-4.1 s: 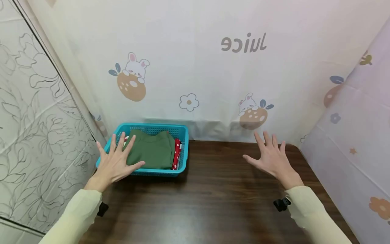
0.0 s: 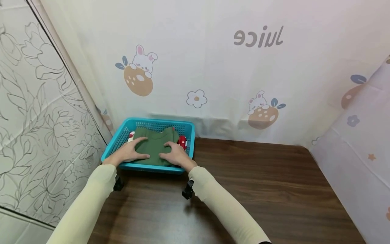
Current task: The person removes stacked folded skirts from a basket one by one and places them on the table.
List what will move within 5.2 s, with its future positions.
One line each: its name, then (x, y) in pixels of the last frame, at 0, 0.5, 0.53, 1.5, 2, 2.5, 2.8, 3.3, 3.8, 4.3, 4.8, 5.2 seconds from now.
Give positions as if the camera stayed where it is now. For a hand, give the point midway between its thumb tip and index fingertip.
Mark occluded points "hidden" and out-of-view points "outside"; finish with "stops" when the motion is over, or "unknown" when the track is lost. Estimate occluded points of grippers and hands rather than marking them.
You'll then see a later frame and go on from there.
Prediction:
green folded skirt: (156, 146) (157, 146) (157, 146) (166, 138) (185, 139) (205, 139) (218, 139) (234, 147) (244, 159) (253, 161) (259, 160) (259, 160)
left hand: (153, 147) (155, 147) (155, 147) (162, 138) (181, 138) (199, 137) (210, 137) (227, 144) (237, 157) (249, 161) (253, 167) (252, 170)
right hand: (167, 149) (171, 147) (171, 147) (185, 136) (205, 139) (227, 141) (239, 142) (256, 149) (266, 161) (275, 163) (280, 162) (284, 160)

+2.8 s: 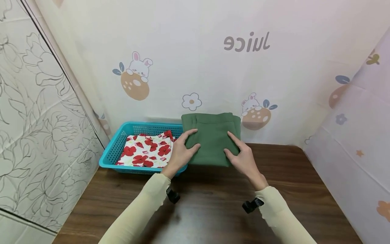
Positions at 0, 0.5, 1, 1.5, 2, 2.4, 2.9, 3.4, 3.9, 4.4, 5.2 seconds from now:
green folded skirt: (211, 139) (226, 146) (237, 159) (247, 160) (253, 160) stops
left hand: (204, 137) (221, 144) (232, 157) (243, 161) (247, 166) (247, 169) (240, 166) (244, 152) (214, 136) (183, 133) (150, 128)
right hand: (232, 141) (249, 148) (259, 160) (268, 162) (274, 161) (278, 159) (283, 158) (276, 147) (250, 135) (216, 131) (184, 131)

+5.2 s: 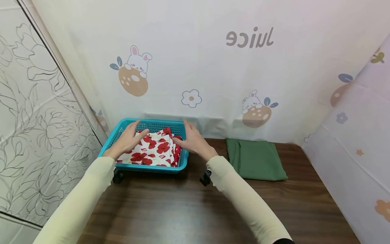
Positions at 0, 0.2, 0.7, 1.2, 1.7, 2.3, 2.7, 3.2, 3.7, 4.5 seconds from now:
white skirt with red flowers: (149, 148) (149, 148) (149, 148) (149, 147) (147, 147) (148, 147) (148, 147) (148, 148) (149, 148) (149, 141)
left hand: (149, 126) (143, 127) (142, 137) (139, 140) (136, 138) (143, 140) (144, 146) (145, 148) (147, 150) (146, 138)
right hand: (184, 129) (179, 132) (168, 139) (167, 144) (168, 146) (164, 148) (163, 151) (163, 152) (163, 154) (167, 138)

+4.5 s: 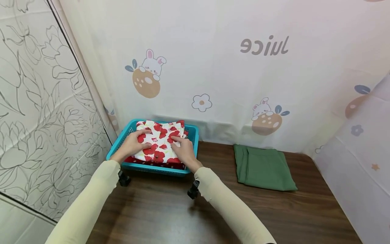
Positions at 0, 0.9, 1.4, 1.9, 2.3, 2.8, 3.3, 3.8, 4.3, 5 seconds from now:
white skirt with red flowers: (160, 142) (186, 139) (213, 145) (225, 148) (223, 156) (224, 160) stops
left hand: (156, 139) (182, 135) (208, 141) (222, 144) (222, 152) (220, 158) (218, 160) (219, 163) (225, 146) (177, 136)
right hand: (176, 140) (206, 135) (234, 142) (242, 148) (235, 155) (240, 160) (243, 162) (248, 156) (251, 147) (222, 129)

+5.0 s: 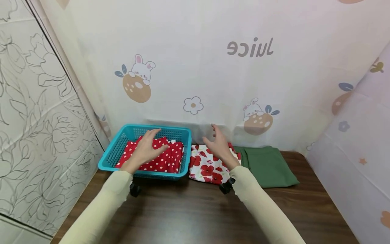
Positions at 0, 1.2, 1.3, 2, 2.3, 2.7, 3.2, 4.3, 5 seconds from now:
left hand: (169, 139) (140, 140) (141, 143) (142, 150) (141, 152) (140, 151) (139, 151) (140, 151) (150, 156)
right hand: (213, 130) (169, 147) (169, 149) (171, 158) (172, 161) (171, 161) (171, 162) (175, 151) (168, 157)

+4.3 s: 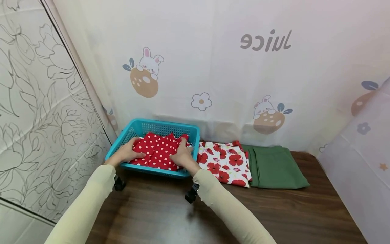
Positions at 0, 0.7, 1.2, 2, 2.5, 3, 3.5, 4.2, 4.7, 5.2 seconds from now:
red skirt with white polka dots: (159, 151) (160, 151) (160, 150) (166, 138) (183, 136) (204, 147) (230, 159) (263, 192) (286, 215) (287, 219)
left hand: (147, 147) (156, 151) (155, 151) (157, 138) (173, 136) (193, 144) (218, 156) (249, 188) (271, 212) (272, 214)
right hand: (182, 147) (175, 154) (176, 156) (186, 138) (205, 137) (226, 147) (254, 162) (288, 191) (314, 215) (316, 219)

